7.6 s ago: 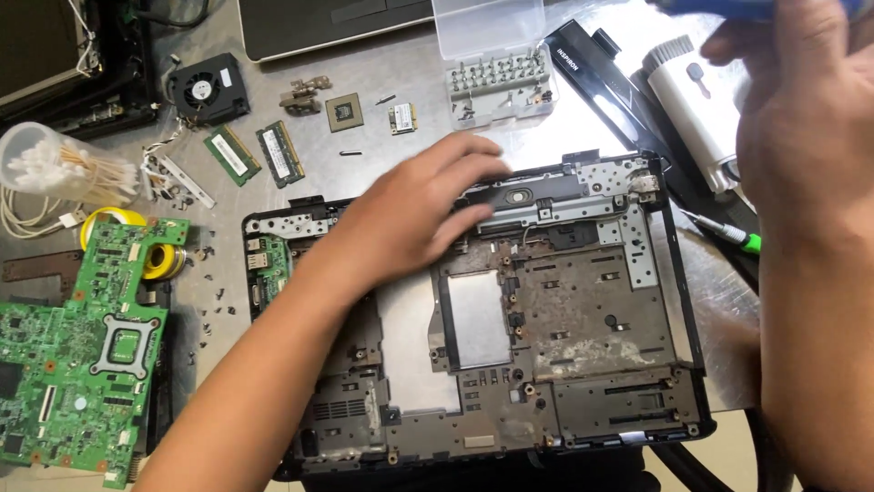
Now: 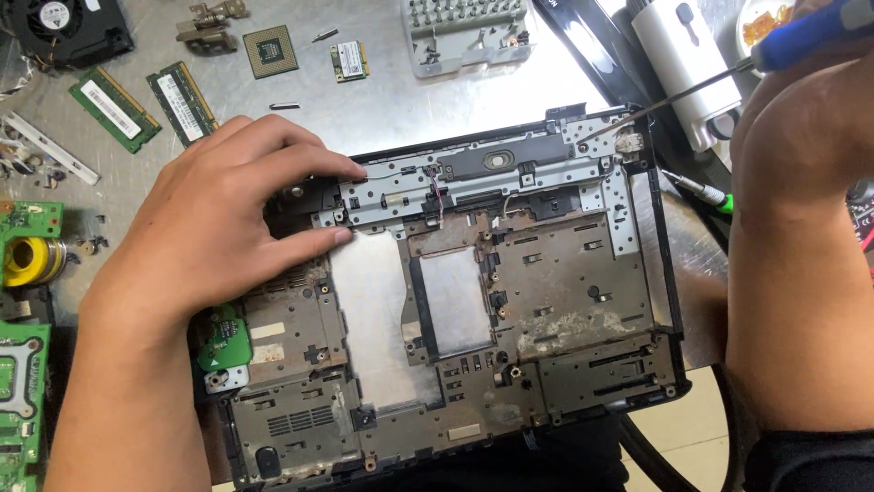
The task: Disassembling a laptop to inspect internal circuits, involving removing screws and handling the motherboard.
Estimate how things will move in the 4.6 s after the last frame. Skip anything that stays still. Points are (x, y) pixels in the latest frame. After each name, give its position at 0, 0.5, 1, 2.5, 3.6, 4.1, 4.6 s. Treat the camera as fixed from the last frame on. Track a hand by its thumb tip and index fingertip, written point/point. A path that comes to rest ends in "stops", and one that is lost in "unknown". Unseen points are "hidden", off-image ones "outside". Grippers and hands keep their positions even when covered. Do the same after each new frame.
blue-handled screwdriver: (785, 48) (772, 54) (768, 58) (739, 85) (807, 64) (789, 69) (774, 74)
left hand: (345, 236)/(356, 177) (349, 232)/(360, 174) (345, 230)/(359, 172) (350, 237)/(360, 178) (349, 235)/(355, 159) (334, 238)/(335, 161) (348, 230)/(339, 170)
right hand: (806, 68)/(802, 51) (780, 72)/(791, 60) (788, 72)/(783, 59) (864, 70)/(792, 49) outside unknown

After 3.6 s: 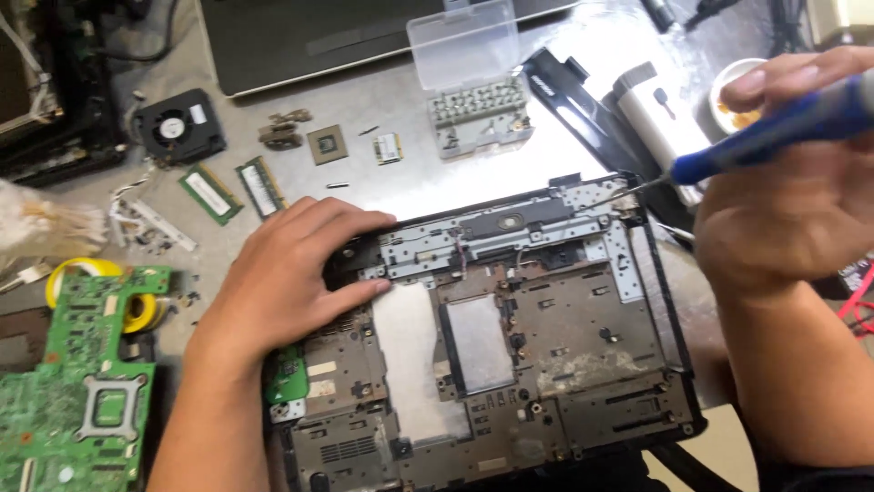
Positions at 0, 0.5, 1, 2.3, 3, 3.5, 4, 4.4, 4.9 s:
blue-handled screwdriver: (731, 153) (722, 155) (714, 156) (688, 160) (730, 155) (738, 143) (738, 143) (728, 134) (730, 135)
left hand: (388, 287)/(392, 226) (375, 289)/(377, 229) (387, 283)/(380, 236) (362, 268)/(366, 243) (382, 270)/(383, 231) stops

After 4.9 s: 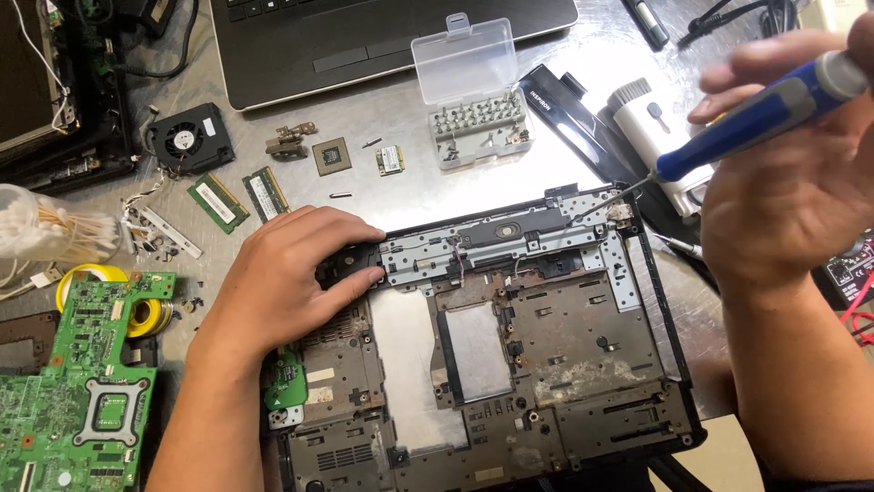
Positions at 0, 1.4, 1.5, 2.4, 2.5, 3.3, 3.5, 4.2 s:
blue-handled screwdriver: (710, 144) (710, 135) (712, 134) (706, 135) (707, 135) (699, 130) (702, 129) (706, 123)
right hand: (785, 128)/(756, 85) (756, 105)/(787, 72) (803, 113)/(756, 69) (785, 110)/(751, 72) (766, 109)/(766, 66) (757, 110)/(778, 66) (761, 101)/(786, 42) (787, 75)/(791, 46)

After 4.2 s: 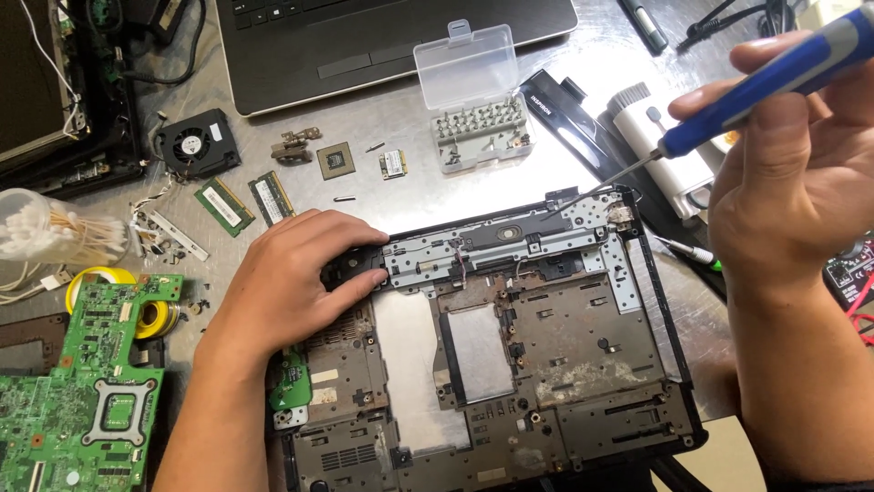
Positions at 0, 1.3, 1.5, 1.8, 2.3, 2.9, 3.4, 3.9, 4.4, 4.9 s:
blue-handled screwdriver: (703, 126) hidden hidden hidden hidden (643, 164) (569, 158) (514, 154) (299, 245) (265, 261)
green motherboard: (75, 407) (75, 407) (75, 407) (75, 407) (75, 407) (75, 407) (75, 407) (97, 406) (10, 448) (23, 446)
left hand: (384, 274)/(383, 241) (203, 269)/(203, 265) (220, 279)/(214, 276) (221, 281)/(219, 274) (380, 281)/(379, 224) (387, 288)/(385, 226) (239, 313)/(196, 229) (134, 422)/(68, 363) (94, 425)/outside (216, 405)/(122, 350)

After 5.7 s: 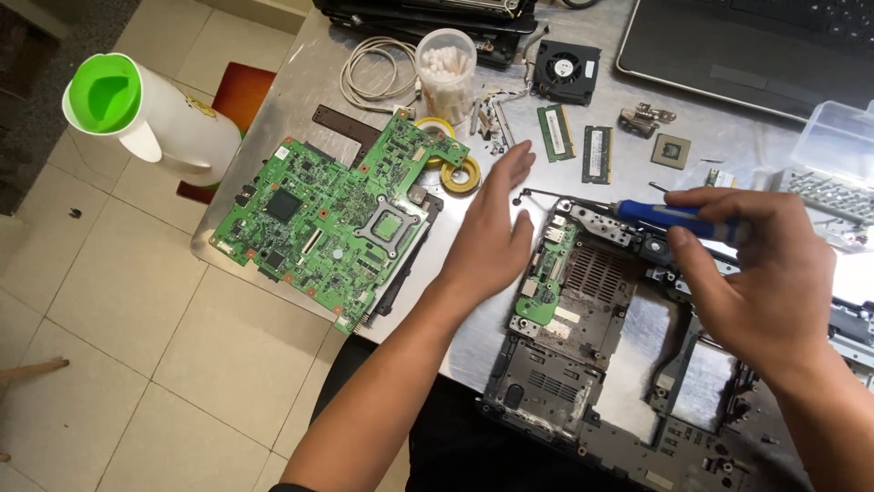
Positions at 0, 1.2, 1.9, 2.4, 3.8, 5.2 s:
blue-handled screwdriver: (642, 213) (600, 266) (685, 250) outside outside (597, 246)
left hand: (524, 217)/(526, 147) (495, 263)/(473, 189) (543, 229)/(546, 199) (736, 171)/(741, 173) (544, 167)/(562, 141) (509, 275)/(472, 193)
right hand: (676, 234)/(715, 214) (636, 288)/(663, 260) (729, 269)/(788, 248) outside outside (623, 268)/(644, 226)

